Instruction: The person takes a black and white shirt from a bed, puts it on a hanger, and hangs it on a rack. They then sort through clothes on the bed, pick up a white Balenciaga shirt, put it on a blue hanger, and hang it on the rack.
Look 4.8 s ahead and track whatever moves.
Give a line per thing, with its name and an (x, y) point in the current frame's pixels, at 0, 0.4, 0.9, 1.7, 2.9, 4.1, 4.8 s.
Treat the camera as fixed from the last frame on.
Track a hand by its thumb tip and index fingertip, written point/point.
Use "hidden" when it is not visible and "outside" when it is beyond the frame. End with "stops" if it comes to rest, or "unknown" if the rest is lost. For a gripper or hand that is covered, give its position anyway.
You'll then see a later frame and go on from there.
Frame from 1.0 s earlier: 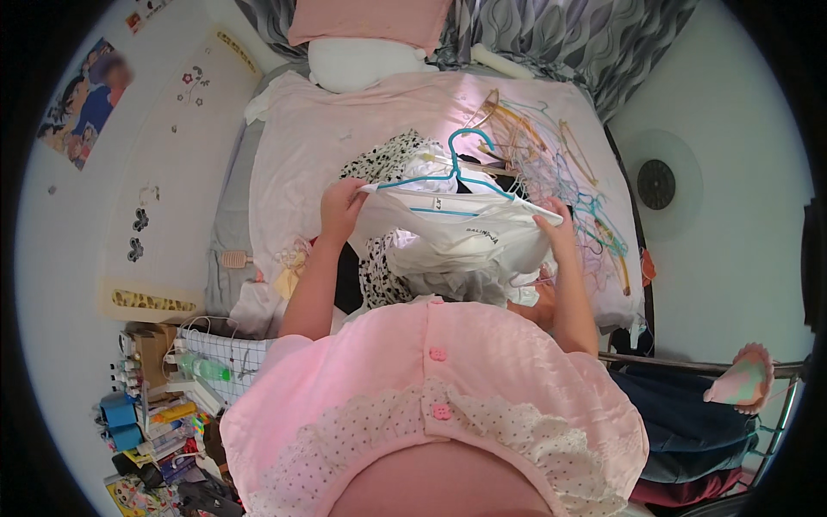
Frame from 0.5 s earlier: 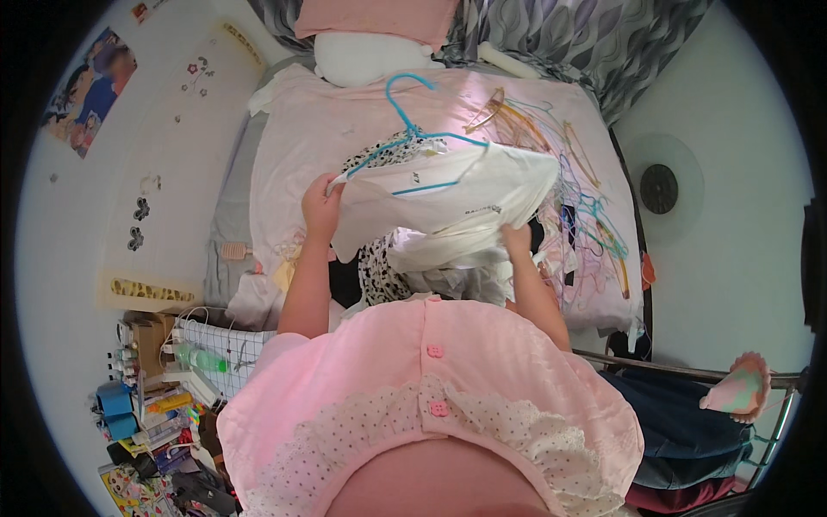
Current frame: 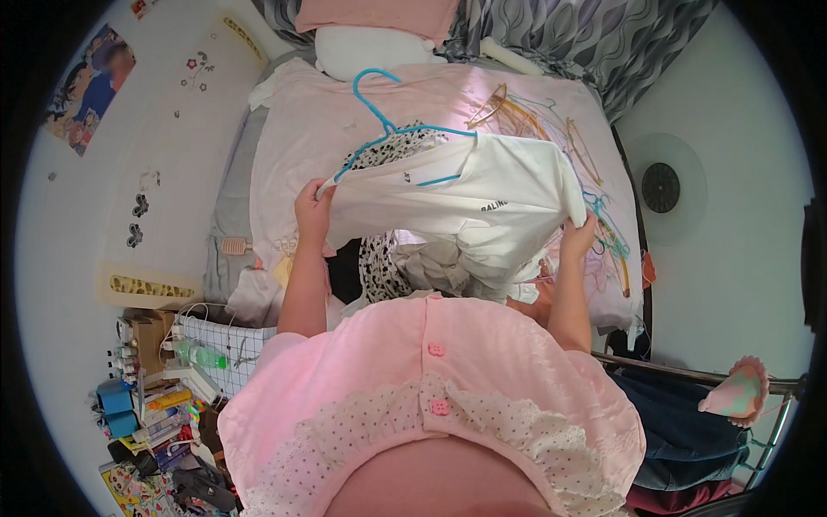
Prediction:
white Balenciaga T-shirt: (452, 204) (446, 206) (445, 213) (436, 233) (440, 235) (444, 235) (448, 227)
blue plastic hanger: (392, 133) (402, 138) (407, 152) (421, 176) (434, 180) (481, 186) (511, 182)
left hand: (333, 184)/(331, 185) (338, 186)/(334, 186) (340, 191)/(337, 189) (347, 202)/(347, 198) (353, 201)/(351, 197) (362, 199)/(359, 192) (356, 188)/(354, 175)
right hand: (571, 216)/(583, 211) (549, 227)/(554, 222) (566, 238)/(567, 239) (531, 222)/(528, 222) (538, 231)/(544, 224) (538, 225)/(540, 224) (562, 223)/(565, 225)

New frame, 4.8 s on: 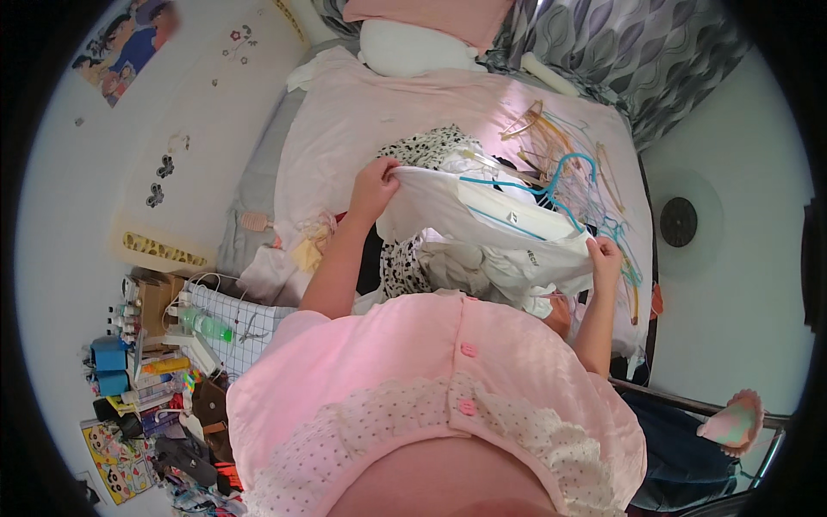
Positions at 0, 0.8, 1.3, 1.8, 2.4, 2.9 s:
white Balenciaga T-shirt: (481, 230) (544, 228) (569, 315) (544, 435) (514, 483) (510, 487)
blue plastic hanger: (547, 195) (658, 221) (703, 354) (638, 498) outside outside
left hand: (396, 178)/(396, 166) (480, 210)/(480, 181) (519, 290)/(525, 261) (508, 347)/(516, 318) (527, 414)/(563, 389) (539, 394)/(557, 385)
right hand: (588, 242)/(591, 244) (656, 304)/(654, 307) (651, 437)/(649, 434) outside outside outside

